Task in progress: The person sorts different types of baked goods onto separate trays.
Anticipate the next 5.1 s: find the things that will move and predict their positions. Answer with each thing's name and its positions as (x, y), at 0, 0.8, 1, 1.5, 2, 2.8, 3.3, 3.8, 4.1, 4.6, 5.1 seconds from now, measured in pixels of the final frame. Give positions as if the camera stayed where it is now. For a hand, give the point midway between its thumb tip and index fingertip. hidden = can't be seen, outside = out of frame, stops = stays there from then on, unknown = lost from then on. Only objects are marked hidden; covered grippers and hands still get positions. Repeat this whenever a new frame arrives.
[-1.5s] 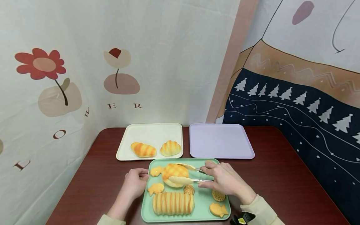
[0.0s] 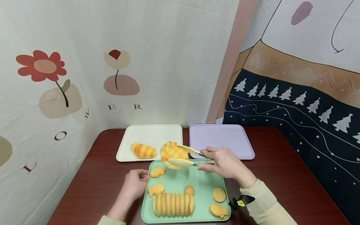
metal tongs with cream tips: (192, 164) (192, 153) (192, 150) (190, 144) (190, 140) (188, 138) (187, 138) (185, 139) stops
round crosshatched bun: (175, 156) (176, 146) (176, 143) (176, 136) (177, 133) (174, 132) (174, 132) stops
right hand: (193, 163) (194, 152) (193, 149) (192, 142) (191, 140) (186, 137) (184, 137) (185, 143) (184, 143) (183, 141) (182, 139)

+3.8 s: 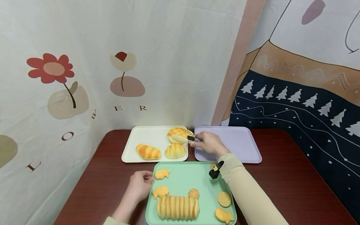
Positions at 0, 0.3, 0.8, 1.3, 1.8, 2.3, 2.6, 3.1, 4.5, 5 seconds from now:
metal tongs with cream tips: (190, 141) (189, 141) (189, 143) (188, 142) (190, 141) (197, 145) (201, 148) (205, 159) (208, 201) (207, 215)
right hand: (190, 144) (189, 144) (188, 143) (187, 141) (189, 139) (199, 140) (203, 143) (207, 151) (209, 187) (205, 202)

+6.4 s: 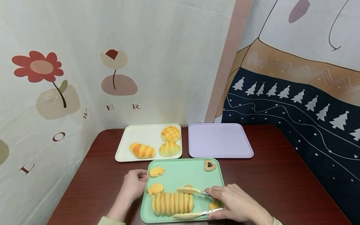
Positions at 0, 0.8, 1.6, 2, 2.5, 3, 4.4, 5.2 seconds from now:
metal tongs with cream tips: (202, 214) (202, 211) (203, 203) (204, 195) (204, 185) (202, 175) (189, 150) (183, 143)
long ridged bread loaf: (173, 204) (173, 204) (173, 195) (174, 186) (174, 175) (174, 166) (165, 141) (160, 135)
right hand: (201, 206) (201, 206) (203, 198) (204, 192) (203, 182) (202, 172) (188, 149) (182, 143)

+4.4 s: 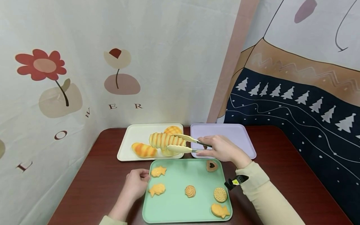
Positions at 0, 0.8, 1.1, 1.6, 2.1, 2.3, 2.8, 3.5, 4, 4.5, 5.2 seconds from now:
metal tongs with cream tips: (192, 151) (185, 143) (184, 142) (175, 141) (168, 139) (166, 138) (162, 139) (161, 139) (162, 141) (169, 147) (179, 169)
long ridged bread loaf: (167, 141) (163, 135) (162, 134) (157, 133) (151, 131) (149, 131) (148, 134) stops
right hand: (191, 149) (185, 144) (182, 141) (175, 138) (168, 138) (166, 139) (162, 140) (163, 139) (163, 136) (171, 140) (180, 163)

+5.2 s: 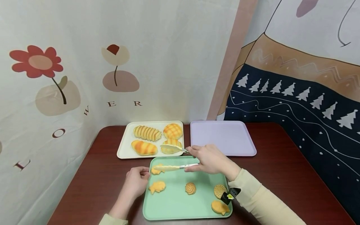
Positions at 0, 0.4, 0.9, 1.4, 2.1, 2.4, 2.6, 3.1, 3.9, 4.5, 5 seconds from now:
metal tongs with cream tips: (179, 167) (179, 174) (177, 175) (176, 175) (176, 172) (177, 172) (177, 172) (185, 163) (206, 147) (218, 145) (223, 146)
fish-shaped cookie: (157, 169) (157, 169) (157, 169) (157, 169) (160, 167) (160, 167) (161, 166) (167, 157) (191, 139) (205, 136) (210, 138)
right hand: (180, 161) (179, 168) (177, 170) (178, 172) (180, 173) (180, 173) (181, 173) (185, 164) (206, 147) (219, 144) (224, 145)

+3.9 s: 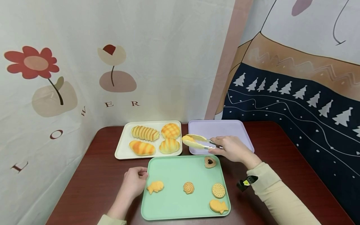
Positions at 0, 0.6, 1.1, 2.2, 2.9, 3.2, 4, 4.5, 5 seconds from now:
metal tongs with cream tips: (204, 147) (216, 145) (221, 146) (206, 156) (186, 179) (180, 186) (176, 189) stops
fish-shaped cookie: (188, 139) (203, 136) (208, 137) stops
right hand: (204, 147) (217, 144) (222, 145) (207, 153) (185, 174) (180, 181) (176, 185) stops

